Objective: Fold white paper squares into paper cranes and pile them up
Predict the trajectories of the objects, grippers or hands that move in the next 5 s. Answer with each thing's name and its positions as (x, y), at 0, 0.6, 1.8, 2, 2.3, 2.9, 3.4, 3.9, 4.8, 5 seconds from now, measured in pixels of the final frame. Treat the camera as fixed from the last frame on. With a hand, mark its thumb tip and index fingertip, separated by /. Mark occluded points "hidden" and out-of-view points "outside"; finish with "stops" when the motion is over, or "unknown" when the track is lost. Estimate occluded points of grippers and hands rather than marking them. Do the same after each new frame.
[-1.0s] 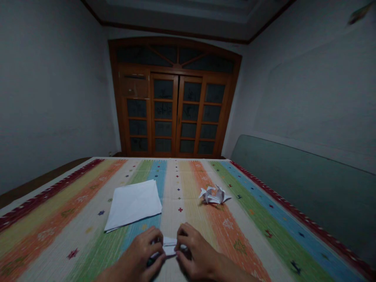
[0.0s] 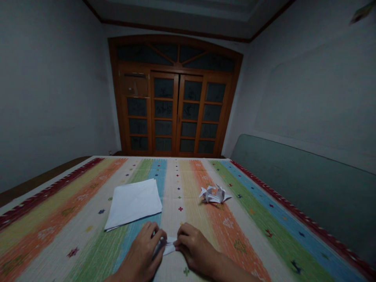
white folded paper crane: (170, 246) (169, 244) (169, 244) (169, 244) (169, 242) (168, 241) (170, 241) (172, 241) (171, 236) (171, 234)
left hand: (160, 245)/(166, 244) (161, 245)/(166, 249) (161, 251)/(168, 252) (159, 252)/(168, 253) (161, 249)/(169, 250) (165, 247)/(164, 250) (165, 251)/(167, 253) (167, 244)/(169, 249) (167, 235)/(166, 236) (166, 234)/(166, 222)
right hand: (178, 247)/(174, 251) (176, 256)/(170, 256) (179, 254)/(171, 253) (176, 255)/(173, 253) (176, 248)/(173, 249) (181, 259)/(169, 257) (178, 255)/(168, 253) (176, 242)/(174, 244) (173, 237)/(176, 225) (171, 237)/(175, 222)

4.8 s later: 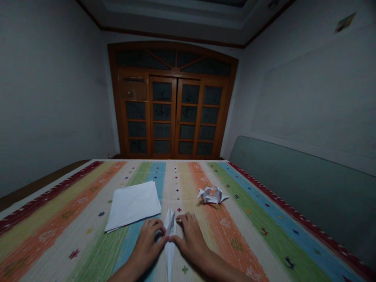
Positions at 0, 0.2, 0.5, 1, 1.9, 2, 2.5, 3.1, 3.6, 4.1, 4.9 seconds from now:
white folded paper crane: (170, 237) (170, 235) (170, 234) (171, 227) (172, 223) (173, 224) (174, 227) (177, 228) (176, 230) (171, 228) (172, 228)
left hand: (166, 237)/(166, 238) (165, 236)/(166, 223) (165, 236)/(165, 224) (170, 226)/(167, 227) (169, 233)/(165, 221) (169, 235)/(168, 227) (173, 239)/(172, 244) (174, 245)/(169, 246) (173, 237)/(170, 244) (172, 236)/(163, 243) (171, 237)/(166, 236)
right hand: (173, 238)/(175, 226) (170, 238)/(174, 224) (174, 239)/(174, 226) (170, 226)/(171, 231) (169, 232)/(169, 226) (169, 232)/(169, 235) (176, 237)/(172, 235) (177, 236)/(177, 224) (176, 239)/(182, 225) (169, 245)/(171, 240) (172, 238)/(174, 233)

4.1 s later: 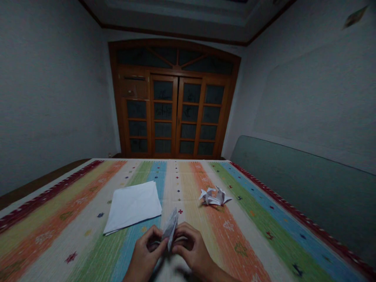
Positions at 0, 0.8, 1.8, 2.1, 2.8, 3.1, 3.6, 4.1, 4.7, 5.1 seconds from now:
white folded paper crane: (172, 230) (173, 231) (174, 232) (173, 232) (172, 238) (173, 241) (170, 240) (169, 243) (170, 239) (171, 234)
left hand: (173, 239)/(164, 246) (172, 240)/(167, 238) (169, 245)/(170, 238) (170, 243)/(171, 241) (169, 243)/(172, 248) (168, 247)/(172, 249) (168, 246)/(170, 243) (171, 253)/(171, 257) (166, 246)/(164, 228) (165, 242)/(161, 223)
right hand: (170, 248)/(172, 243) (173, 241)/(175, 236) (178, 239)/(174, 244) (179, 239)/(173, 241) (180, 244)/(175, 245) (178, 240)/(176, 239) (176, 244)/(174, 249) (176, 253)/(171, 253) (177, 242)/(178, 236) (176, 248)/(178, 234)

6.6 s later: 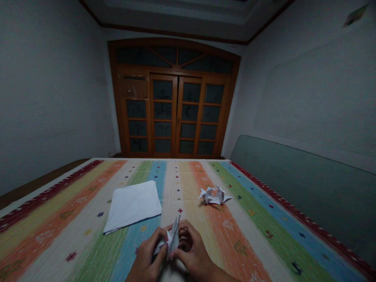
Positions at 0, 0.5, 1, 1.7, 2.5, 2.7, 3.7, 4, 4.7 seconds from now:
white folded paper crane: (172, 239) (171, 241) (172, 246) (174, 247) (171, 245) stops
left hand: (168, 244)/(169, 245) (161, 247)/(168, 246) (166, 244)/(169, 249) (165, 249)/(172, 252) (163, 243)/(167, 248) (164, 241)/(167, 243) (167, 245)/(162, 251) (165, 245)/(163, 249) (165, 244)/(167, 248)
right hand: (169, 257)/(174, 236) (171, 257)/(175, 240) (179, 242)/(178, 223) (176, 246)/(179, 232) (179, 247)/(183, 247) (178, 244)/(180, 244) (175, 244)/(172, 249) (174, 244)/(172, 236) (171, 242)/(173, 244)

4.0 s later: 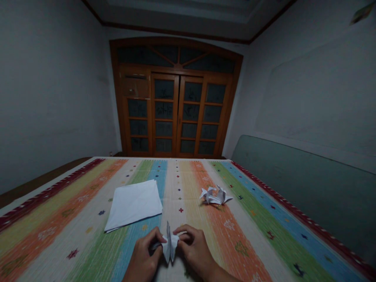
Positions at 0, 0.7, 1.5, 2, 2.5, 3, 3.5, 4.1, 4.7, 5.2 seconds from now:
left hand: (166, 244)/(164, 248) (166, 243)/(168, 247) (167, 242)/(168, 245) (168, 235)/(167, 248) (166, 235)/(168, 241) (166, 239)/(167, 237) (164, 241)/(166, 245) (169, 240)/(168, 245) (167, 241)/(166, 244) (170, 240)/(171, 240)
right hand: (175, 244)/(172, 236) (172, 242)/(174, 244) (169, 241)/(171, 247) (172, 238)/(172, 245) (173, 240)/(175, 248) (176, 243)/(179, 245) (177, 255)/(174, 229) (178, 256)/(171, 239) (173, 241)/(173, 243) (178, 244)/(170, 230)

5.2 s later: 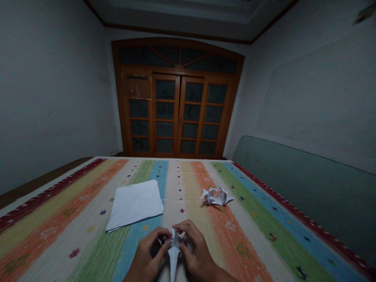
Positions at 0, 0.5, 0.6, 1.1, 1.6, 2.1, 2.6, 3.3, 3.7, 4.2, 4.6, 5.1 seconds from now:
white folded paper crane: (174, 249) (173, 256) (172, 257) (174, 257) (171, 259) (171, 260) (170, 261) (171, 259) (174, 255) (179, 248) (191, 216) (226, 200)
left hand: (171, 241)/(172, 241) (171, 242)/(171, 246) (169, 241)/(170, 247) (167, 244)/(171, 250) (165, 245)/(170, 251) (165, 244)/(169, 250) (167, 244)/(169, 250) (166, 243)/(169, 251) (166, 244)/(169, 252) (168, 247)/(174, 243) (173, 236)/(171, 241) (172, 237)/(171, 240)
right hand: (179, 245)/(171, 230) (182, 251)/(172, 245) (182, 250)/(173, 248) (180, 250)/(171, 241) (179, 249)/(177, 254) (179, 255)/(174, 254) (176, 257)/(172, 255) (174, 246)/(172, 247) (176, 245)/(173, 247) (186, 242)/(183, 242) (197, 212)/(196, 215) (235, 200)/(232, 200)

